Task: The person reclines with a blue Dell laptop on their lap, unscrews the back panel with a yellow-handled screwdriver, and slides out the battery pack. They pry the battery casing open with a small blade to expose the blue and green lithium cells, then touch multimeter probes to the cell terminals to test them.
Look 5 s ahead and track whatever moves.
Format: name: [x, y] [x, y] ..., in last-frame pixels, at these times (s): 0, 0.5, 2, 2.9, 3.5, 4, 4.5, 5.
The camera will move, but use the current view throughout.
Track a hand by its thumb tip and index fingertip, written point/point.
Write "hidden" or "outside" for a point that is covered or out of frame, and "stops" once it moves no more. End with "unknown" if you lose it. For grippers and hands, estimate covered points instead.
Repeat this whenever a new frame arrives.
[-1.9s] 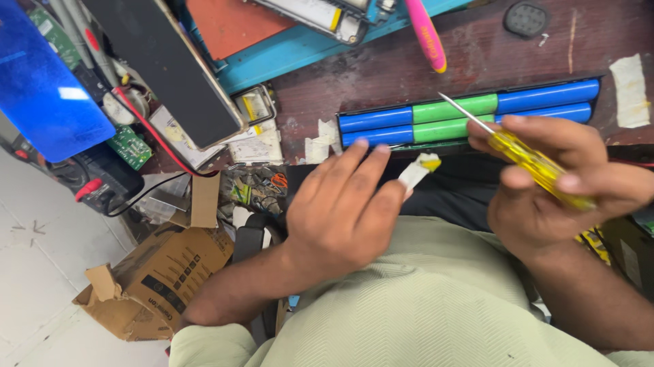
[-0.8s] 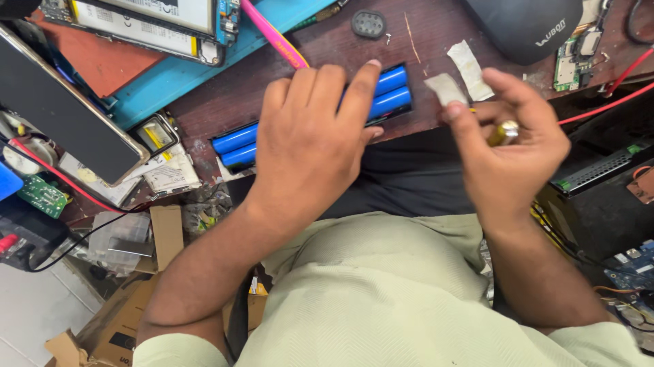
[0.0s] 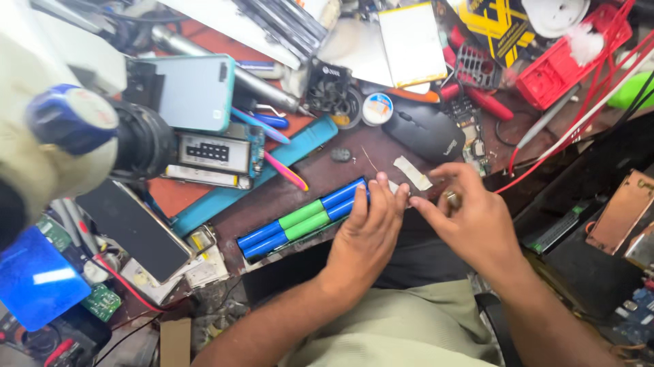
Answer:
yellow-handled screwdriver: [452, 200] hidden [382, 166] stops
short white tape strip: [396, 190] hidden [396, 204] stops
left hand: [386, 228]/[397, 183] [370, 261]/[389, 224] [409, 247]/[401, 228] [413, 222]/[409, 204] [418, 223]/[415, 205] [412, 235]/[408, 217] [415, 253]/[411, 238] [401, 269]/[396, 257]
right hand: [421, 202]/[441, 173] [367, 157]/[346, 134] outside unknown

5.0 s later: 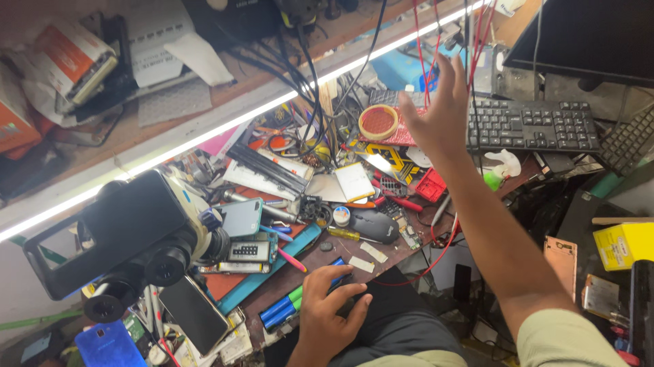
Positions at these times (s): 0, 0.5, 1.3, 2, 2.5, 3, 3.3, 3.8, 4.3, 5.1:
red power lead with grey probe: [440, 210] [438, 215] [470, 235] [417, 288] [384, 321] [375, 335] [383, 356] [393, 324] [403, 321] [382, 304]
red power lead with taped end: hidden hidden [491, 217] [425, 277] [383, 314] [369, 330] [371, 352] outside outside [412, 320]
left hand: [367, 299]/[361, 287] [362, 322]/[354, 313] [476, 250]/[469, 240] [438, 234]/[431, 228] [378, 341]/[378, 329] [371, 348]/[369, 338] [381, 366]/[375, 350] [372, 343]/[385, 318] [396, 332]/[396, 319] [390, 317]/[390, 300]
right hand: [404, 98]/[440, 56] [430, 185]/[432, 172] [506, 189]/[503, 193] [451, 265]/[449, 262] [399, 340]/[398, 346] [380, 355]/[377, 344] outside/[369, 352] outside outside [415, 352]/[408, 332]

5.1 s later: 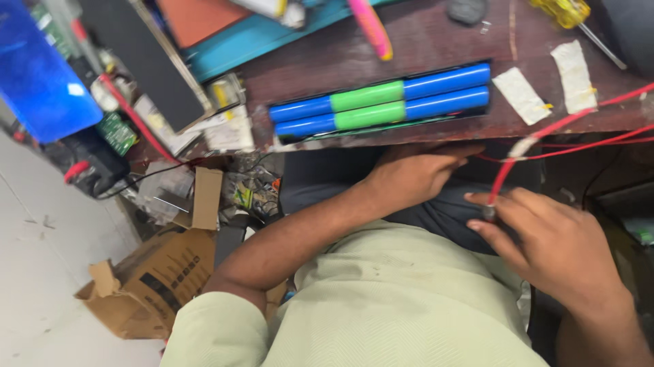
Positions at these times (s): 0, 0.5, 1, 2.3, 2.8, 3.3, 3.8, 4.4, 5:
red power lead with grey probe: [470, 153] [469, 193] stops
red-tipped multimeter probe: [82, 36] hidden hidden [82, 190] [132, 321] [174, 196] [319, 147] [354, 200] [368, 198]
black-tipped multimeter probe: hidden hidden hidden [74, 277] [593, 260] [643, 213] [622, 155] [598, 156] [600, 159]
left hand: [463, 164]/[483, 146] [362, 190]/[366, 177] [46, 115]/[45, 123] [100, 193]/[48, 168] [163, 316]/[130, 322] [163, 217]/[184, 184] [349, 157]/[336, 127] [405, 198]/[373, 168] [416, 192]/[382, 167]
right hand: [471, 229]/[479, 201] [489, 153]/[512, 135] [383, 187]/[385, 165] [136, 231]/[100, 232] [639, 297]/outside [623, 207]/[632, 154] [601, 152]/[586, 115] [555, 139]/[581, 120] [544, 126]/[575, 124]

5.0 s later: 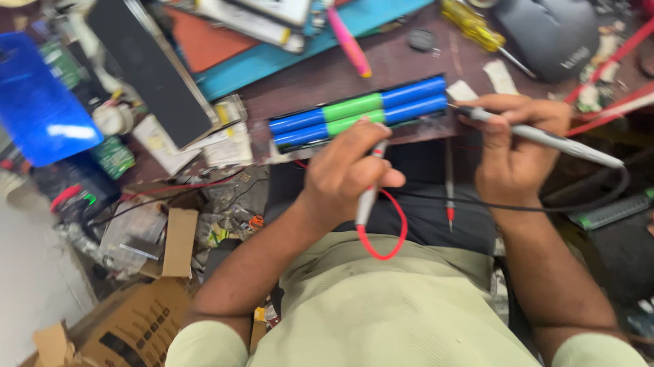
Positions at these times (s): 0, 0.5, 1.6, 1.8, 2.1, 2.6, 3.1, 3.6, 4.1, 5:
red-tipped multimeter probe: [370, 186] [409, 148] [405, 153] [404, 154] [392, 171] [389, 173] [397, 171] [431, 206] [493, 240] [566, 134]
black-tipped multimeter probe: [542, 137] hidden [519, 77] [522, 79] [567, 99] [558, 103] [556, 101] [499, 216] [446, 188] [353, 184]
left hand: [408, 180]/[379, 158] [434, 151]/[410, 132] [431, 150]/[405, 134] [430, 153]/[404, 134] [423, 161]/[391, 147] [422, 165]/[387, 149] [425, 162]/[396, 145] [458, 212]/[465, 197] [454, 242]/[486, 192] [375, 146]/[362, 148]

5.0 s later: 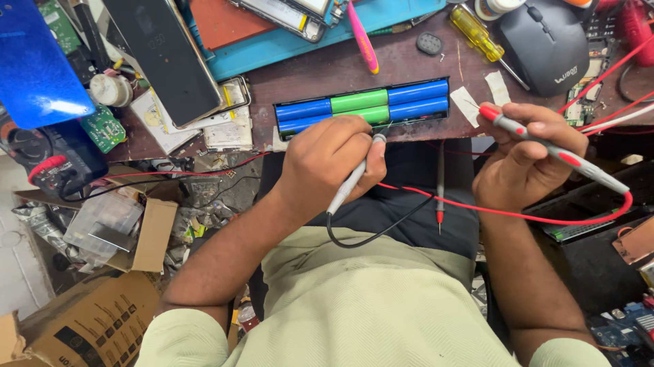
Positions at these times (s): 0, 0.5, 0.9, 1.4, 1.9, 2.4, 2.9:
red-tipped multimeter probe: [552, 148] [542, 150] [527, 156] [529, 142] [495, 95] [510, 104] [520, 153]
black-tipped multimeter probe: [354, 178] [358, 175] [380, 181] [376, 170] [404, 147] [401, 151] [373, 217]
left hand: [378, 142]/[365, 144] [383, 141]/[366, 143] [399, 143]/[371, 154] [401, 138]/[372, 147] [420, 130]/[384, 132] [415, 133]/[383, 134] [396, 171]/[373, 160]
right hand: [534, 151]/[542, 124] [524, 152]/[532, 124] [502, 156]/[515, 134] [509, 136]/[515, 124] [501, 112]/[491, 101] [527, 116]/[514, 104] [485, 134]/[501, 125]

